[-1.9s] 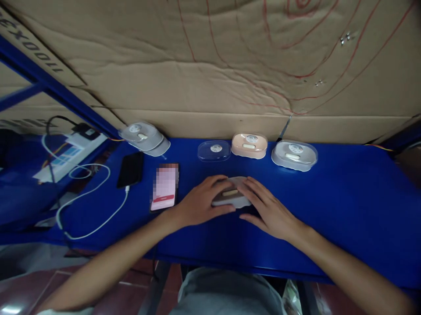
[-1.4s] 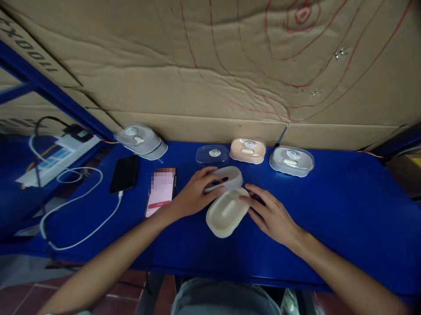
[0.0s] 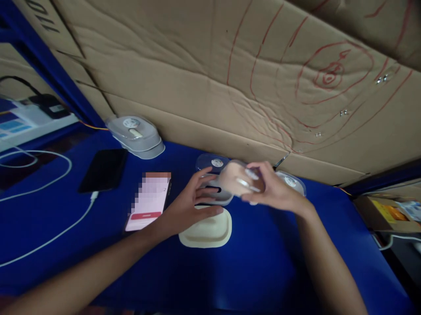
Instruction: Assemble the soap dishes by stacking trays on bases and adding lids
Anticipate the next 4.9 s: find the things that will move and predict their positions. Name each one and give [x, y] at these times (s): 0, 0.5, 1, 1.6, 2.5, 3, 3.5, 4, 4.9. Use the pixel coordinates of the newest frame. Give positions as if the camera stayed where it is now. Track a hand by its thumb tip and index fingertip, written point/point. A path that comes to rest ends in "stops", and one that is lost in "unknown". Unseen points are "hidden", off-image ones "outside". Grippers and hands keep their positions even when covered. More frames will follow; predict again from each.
clear lid with sticker: [243, 177] [249, 169] stops
peach slotted soap tray: [238, 181] [227, 208] [226, 203] [260, 193] [248, 192] stops
cream soap dish base: hidden [228, 207] [228, 202] [236, 228] [254, 245] stops
clear lid with sticker: [291, 182] [291, 182] [291, 182] [291, 182] [282, 182] [285, 179] [278, 182] [276, 176] [282, 179]
light gray slotted soap tray: [293, 187] [293, 187] [293, 187] [293, 187] [282, 187] [285, 187] [252, 229] [247, 227] [255, 226]
left hand: [223, 209]/[215, 171] [224, 226]/[223, 184] [223, 219]/[220, 178] [230, 258]/[232, 194] [244, 274]/[249, 238] [245, 252]/[250, 214] [248, 256]/[237, 202] [246, 254]/[237, 201] [245, 262]/[237, 201]
right hand: [242, 199]/[245, 169] [247, 181]/[248, 164] [230, 234]/[216, 186] [265, 216]/[250, 189] [278, 193]/[276, 171] [281, 194]/[277, 167] [270, 202]/[264, 165] [275, 190]/[271, 163] [269, 256]/[248, 212]

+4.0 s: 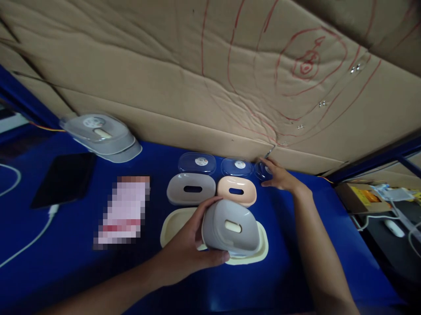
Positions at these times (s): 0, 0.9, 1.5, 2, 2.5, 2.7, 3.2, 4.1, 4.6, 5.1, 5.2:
gray slotted soap tray: [191, 189] [191, 189] [191, 189] [191, 189] [191, 189] [191, 189] [191, 189] [184, 191] [174, 187] [169, 183] [168, 183]
cream soap dish base: [180, 227] [180, 227] [180, 227] [180, 227] [180, 227] [180, 227] [180, 227] [188, 204] [190, 212] [179, 203] [178, 201]
light gray slotted soap tray: [231, 227] [237, 226] [276, 195] [271, 196] stops
cream soap dish base: [232, 227] [238, 225] [239, 245] [237, 234] [297, 239] [285, 232] [277, 230] stops
left hand: [230, 256]/[222, 201] [228, 266]/[221, 201] [229, 281]/[229, 215] [230, 266]/[224, 207] [208, 221]/[213, 210] [207, 241]/[212, 226] [183, 213]/[176, 209] [184, 220]/[183, 175] [181, 209]/[174, 162] [170, 197]/[172, 164] [168, 193]/[171, 163]
right hand: [263, 185]/[258, 159] [253, 255]/[232, 212] [281, 210]/[270, 194] [244, 269]/[224, 210] [298, 256]/[289, 223] [288, 251]/[277, 225] [210, 215]/[198, 206] [214, 201]/[208, 197] [199, 207]/[189, 193] [190, 207]/[181, 186] [189, 206]/[181, 186]

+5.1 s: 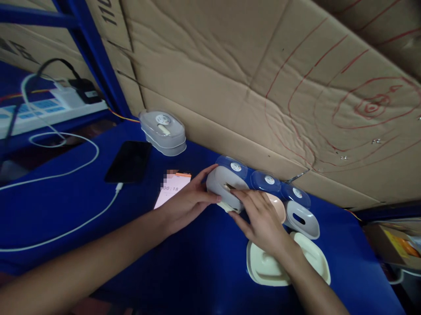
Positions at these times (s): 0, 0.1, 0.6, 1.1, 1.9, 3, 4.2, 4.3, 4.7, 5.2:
clear lid with sticker: [232, 166] [232, 166] [232, 166] [232, 166] [242, 168] [231, 202] [236, 167] [248, 175] [244, 177] [243, 167]
gray slotted soap tray: [227, 186] [226, 187] [224, 192] [224, 191] [224, 198] [230, 205] [236, 173] [240, 177] [226, 171] [238, 177]
cream soap dish base: [267, 264] [267, 264] [267, 264] [267, 264] [267, 264] [267, 264] [267, 259] [251, 260] [246, 256] [246, 256]
left hand: [222, 199]/[219, 167] [221, 195]/[219, 167] [214, 174]/[222, 176] [209, 171]/[225, 181] [214, 179]/[223, 183] [220, 184]/[230, 187] [237, 186]/[234, 160] [238, 195]/[245, 173] [245, 199]/[250, 174] [239, 185]/[244, 169]
right hand: [232, 212]/[229, 191] [231, 211]/[228, 190] [230, 213]/[224, 199] [233, 214]/[228, 204] [242, 173]/[238, 165] [243, 226]/[228, 212] [267, 299]/[259, 262] [256, 302]/[249, 266] [249, 290]/[240, 264] [250, 288]/[240, 266]

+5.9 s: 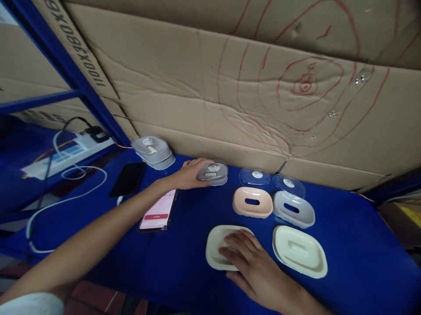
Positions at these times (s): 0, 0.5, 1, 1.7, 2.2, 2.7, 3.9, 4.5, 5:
clear lid with sticker: [255, 177] [255, 177] [255, 177] [255, 177] [255, 177] [255, 177] [253, 178] [256, 186] [229, 206]
peach slotted soap tray: [253, 202] [253, 202] [253, 202] [253, 202] [253, 202] [246, 194] [223, 208] stops
cream soap dish base: [228, 248] [228, 248] [228, 248] [229, 249] [225, 222] [227, 218] [224, 208] stops
left hand: [211, 185]/[214, 165] [210, 185]/[217, 165] [210, 186]/[216, 165] [215, 186]/[220, 163] [222, 209]/[231, 212] [218, 205]/[227, 206] [212, 196]/[222, 195] [213, 197]/[225, 198] [208, 190]/[228, 196]
right hand: [230, 274]/[217, 255] [229, 274]/[218, 255] [229, 275]/[218, 255] [229, 274]/[219, 255] [229, 254]/[222, 220] [255, 208]/[247, 200] [258, 190]/[252, 176] [248, 204]/[247, 173] [227, 229]/[220, 188]

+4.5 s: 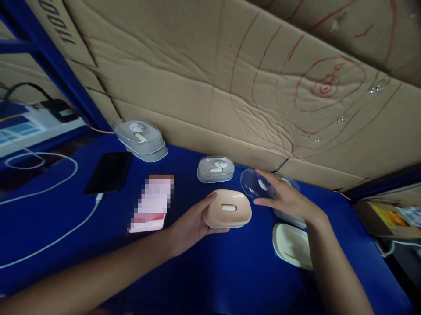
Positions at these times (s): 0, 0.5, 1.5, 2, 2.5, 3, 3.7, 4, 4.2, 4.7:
clear lid with sticker: [257, 185] [233, 205] [230, 208] [229, 206] [222, 206] stops
peach slotted soap tray: [228, 208] [227, 208] [225, 209] [224, 209] [221, 209] stops
cream soap dish base: [228, 208] [229, 207] [227, 207] [225, 207] [223, 207] [219, 209] hidden hidden hidden hidden
left hand: [218, 196]/[229, 196] [214, 189]/[234, 195] [212, 188]/[231, 193] [212, 189]/[229, 194] [210, 186]/[227, 193] [208, 184]/[224, 194] [209, 187]/[219, 193] [218, 190]/[221, 192] [214, 189]/[223, 195] [212, 187]/[223, 193]
right hand: [253, 204]/[252, 172] [235, 230]/[230, 187] [233, 229]/[225, 194] [231, 228]/[225, 191] [221, 230]/[222, 190] [218, 231]/[217, 194] [218, 233]/[208, 206] [217, 236]/[216, 196] [221, 238]/[216, 197] [218, 234]/[213, 200]

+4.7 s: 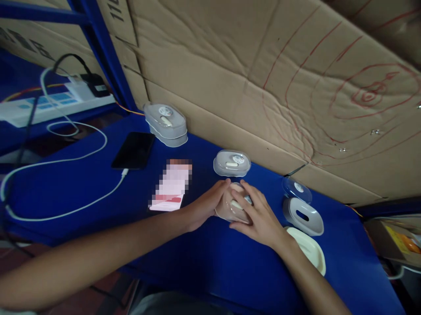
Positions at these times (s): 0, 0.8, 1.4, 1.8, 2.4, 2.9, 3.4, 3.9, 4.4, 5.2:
clear lid with sticker: [234, 202] [256, 190] [263, 179] stops
peach slotted soap tray: [234, 205] [256, 194] [263, 183] stops
clear lid with sticker: [297, 190] [297, 190] [297, 190] [297, 190] [297, 190] [297, 190] [296, 193] [309, 198] [247, 220] [251, 217]
light gray slotted soap tray: [304, 216] [304, 216] [304, 216] [304, 216] [294, 210] [248, 217] [239, 207] [245, 212] [243, 220] [248, 220]
cream soap dish base: [309, 250] [309, 250] [314, 249] [277, 225] [250, 203] [242, 214] [249, 202] [260, 208] [253, 213] [259, 214]
left hand: [232, 181]/[238, 188] [231, 183]/[233, 182] [244, 201]/[243, 202] [251, 217]/[252, 216] [234, 191]/[242, 194] [244, 202]/[250, 202] [234, 194]/[240, 192] [239, 194]/[246, 199] [241, 194]/[252, 205] [244, 200]/[253, 204]
right hand: [230, 226]/[231, 193] [252, 205]/[253, 182] [299, 267]/[299, 241] [260, 249]/[252, 238] [287, 222]/[286, 205] [243, 242]/[237, 221] [293, 202]/[300, 187] [302, 206]/[311, 190] [251, 244]/[252, 218] [258, 246]/[260, 215]

